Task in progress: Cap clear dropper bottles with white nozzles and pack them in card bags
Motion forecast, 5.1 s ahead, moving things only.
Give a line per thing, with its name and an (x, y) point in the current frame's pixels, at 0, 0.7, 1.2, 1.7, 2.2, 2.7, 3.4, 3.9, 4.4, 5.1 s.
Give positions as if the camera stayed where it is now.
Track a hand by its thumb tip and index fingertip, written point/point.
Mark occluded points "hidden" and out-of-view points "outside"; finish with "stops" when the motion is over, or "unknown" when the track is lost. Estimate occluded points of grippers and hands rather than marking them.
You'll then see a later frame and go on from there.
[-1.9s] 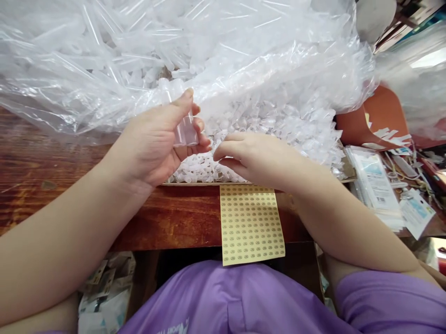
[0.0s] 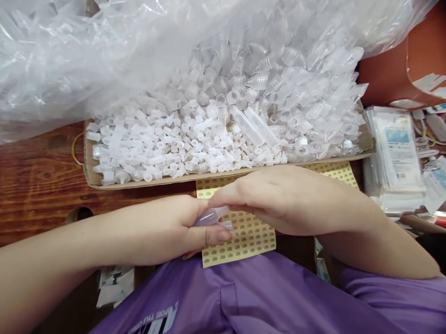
pair of clear dropper bottles: hidden (211, 205) (207, 189) (200, 168) (198, 173) (219, 195) (211, 192) (212, 210) (210, 211) (208, 207)
white nozzle tip: (222, 212) (227, 188) (219, 169) (205, 143) (201, 148) (228, 178) (222, 175) hidden hidden hidden
white nozzle tip: hidden hidden (240, 130) (231, 154) (225, 165) (245, 190) (240, 190) hidden hidden hidden
clear pointed cap: hidden hidden hidden hidden hidden hidden (235, 160) (230, 203) (229, 205) (227, 195)
right hand: (240, 201)/(198, 206) (218, 162)/(218, 159) (238, 138)/(228, 130) (231, 138)/(229, 150) (223, 156)/(233, 164) (215, 131)/(217, 116) (235, 171)/(232, 157) (214, 192)/(241, 206) (221, 204)/(229, 202) (224, 208)/(225, 198)

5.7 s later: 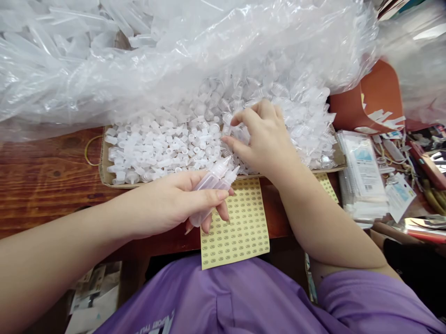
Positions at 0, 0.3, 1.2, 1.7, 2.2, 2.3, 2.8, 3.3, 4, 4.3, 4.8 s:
pair of clear dropper bottles: (210, 191) (212, 187) (206, 170) (206, 182) (213, 180) (214, 183) (212, 183) (211, 177) (214, 184) (218, 189) (394, 230)
clear pointed cap: (222, 167) (222, 164) (209, 151) (213, 154) (221, 160) (222, 164) (219, 161) (217, 156) (220, 156) (220, 152) hidden
clear pointed cap: hidden hidden (238, 158) (240, 176) (246, 179) (247, 179) (238, 181) (238, 175) (237, 179) (240, 162) hidden
left hand: (237, 195)/(227, 216) (237, 192)/(232, 207) (229, 181)/(224, 192) (237, 185)/(244, 208) (238, 190)/(233, 175) (238, 191)/(234, 177) (233, 187)/(230, 187) (232, 188)/(211, 203) (243, 187)/(228, 204) (246, 178)/(252, 172) outside/(393, 235)
right hand: (222, 138)/(227, 125) (222, 135)/(227, 129) (231, 145)/(244, 161) (250, 183)/(247, 178) (240, 169)/(250, 187) (240, 173)/(244, 185) (239, 182)/(232, 181) (235, 184)/(231, 185) (233, 174)/(239, 184) (287, 143)/(297, 172) (397, 292)/(329, 216)

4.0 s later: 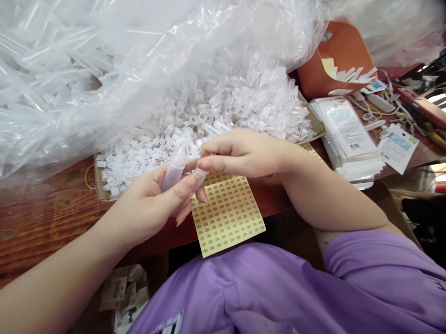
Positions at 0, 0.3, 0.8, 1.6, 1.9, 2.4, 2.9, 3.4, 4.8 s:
pair of clear dropper bottles: (181, 180) (184, 184) (350, 180) (371, 205) (389, 204) outside (362, 228) (281, 283) (240, 268)
clear pointed cap: (201, 172) (196, 156) hidden hidden hidden hidden hidden hidden hidden
clear bag with printed card: hidden hidden outside (351, 107) (352, 114) (374, 174) (341, 245) (172, 206) (192, 234)
white adhesive backing strip: hidden hidden hidden hidden hidden (341, 212) (333, 319) (235, 261) (243, 290)
left hand: (205, 176)/(200, 195) (207, 169)/(212, 162) (400, 188)/(359, 185) (358, 136)/(338, 126) (348, 145)/(332, 130) (349, 188)/(349, 179) (285, 268)/(281, 192) (188, 228)/(195, 190) (214, 236)/(215, 206)
right hand: (190, 168)/(209, 176) (213, 132)/(248, 152) (351, 233)/(298, 183) (373, 212)/(334, 205) (393, 210)/(347, 200) outside/(395, 196) (358, 258)/(315, 237) (276, 325)/(272, 318) (248, 288)/(229, 227)

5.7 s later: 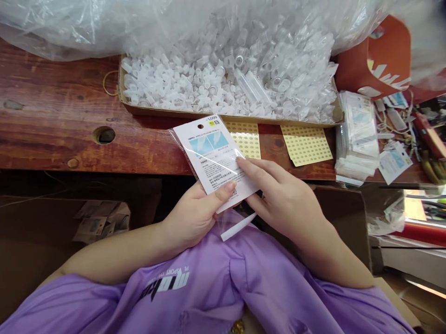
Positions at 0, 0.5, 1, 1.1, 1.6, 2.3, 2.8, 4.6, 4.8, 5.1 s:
clear bag with printed card: (215, 162) (235, 173) (243, 181) (244, 183) (251, 178) (253, 170) (264, 171) (263, 165) stops
white adhesive backing strip: (238, 227) (249, 234) (259, 241) (260, 244) (252, 237) (254, 228) hidden (389, 65) hidden hidden
left hand: (240, 182)/(246, 166) (251, 186)/(260, 174) (246, 196)/(255, 178) (247, 194)/(254, 177) (251, 195)/(259, 184) (246, 204)/(254, 199) (259, 202)/(271, 200) (266, 197)/(266, 195) (267, 196)/(267, 192) (267, 195)/(267, 199)
right hand: (247, 182)/(239, 161) (258, 194)/(252, 174) (261, 200)/(258, 169) (267, 209)/(258, 174) (261, 213)/(257, 179) (269, 210)/(259, 182) (250, 228)/(242, 225) (399, 41)/(388, 52) unknown

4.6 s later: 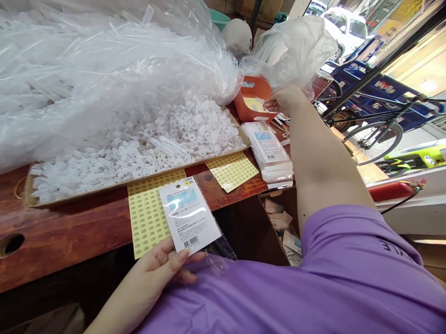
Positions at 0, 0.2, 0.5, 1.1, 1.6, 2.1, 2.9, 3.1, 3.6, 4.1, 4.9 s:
clear bag with printed card: (190, 216) (189, 217) (189, 216) (193, 215) (193, 217) (191, 220) (197, 216) (197, 216) (197, 214) (199, 213) (204, 208)
left hand: (197, 249)/(201, 245) (197, 248)/(201, 241) (197, 247)/(201, 249) (197, 253)/(203, 245) (194, 255)/(200, 255) (192, 254)/(195, 254) (196, 262)/(203, 252) (195, 263)/(202, 250) (196, 263)/(203, 255) (198, 260)/(205, 256) (204, 254)/(209, 240)

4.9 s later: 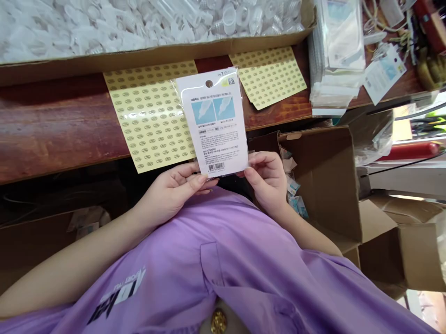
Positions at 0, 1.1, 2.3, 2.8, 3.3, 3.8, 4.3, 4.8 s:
clear bag with printed card: (215, 123) (218, 131) (222, 151) (325, 171) hidden hidden hidden hidden
clear dropper bottle body: hidden hidden hidden hidden hidden hidden outside (82, 83)
left hand: (213, 175)/(217, 164) (234, 171)/(230, 170) (231, 199)/(239, 181) (205, 216)/(229, 185) unknown
right hand: (245, 170)/(251, 166) (240, 164)/(245, 165) (257, 191)/(253, 192) (369, 196)/(362, 199) (268, 99)/(259, 106) outside outside (82, 104)/(87, 70)

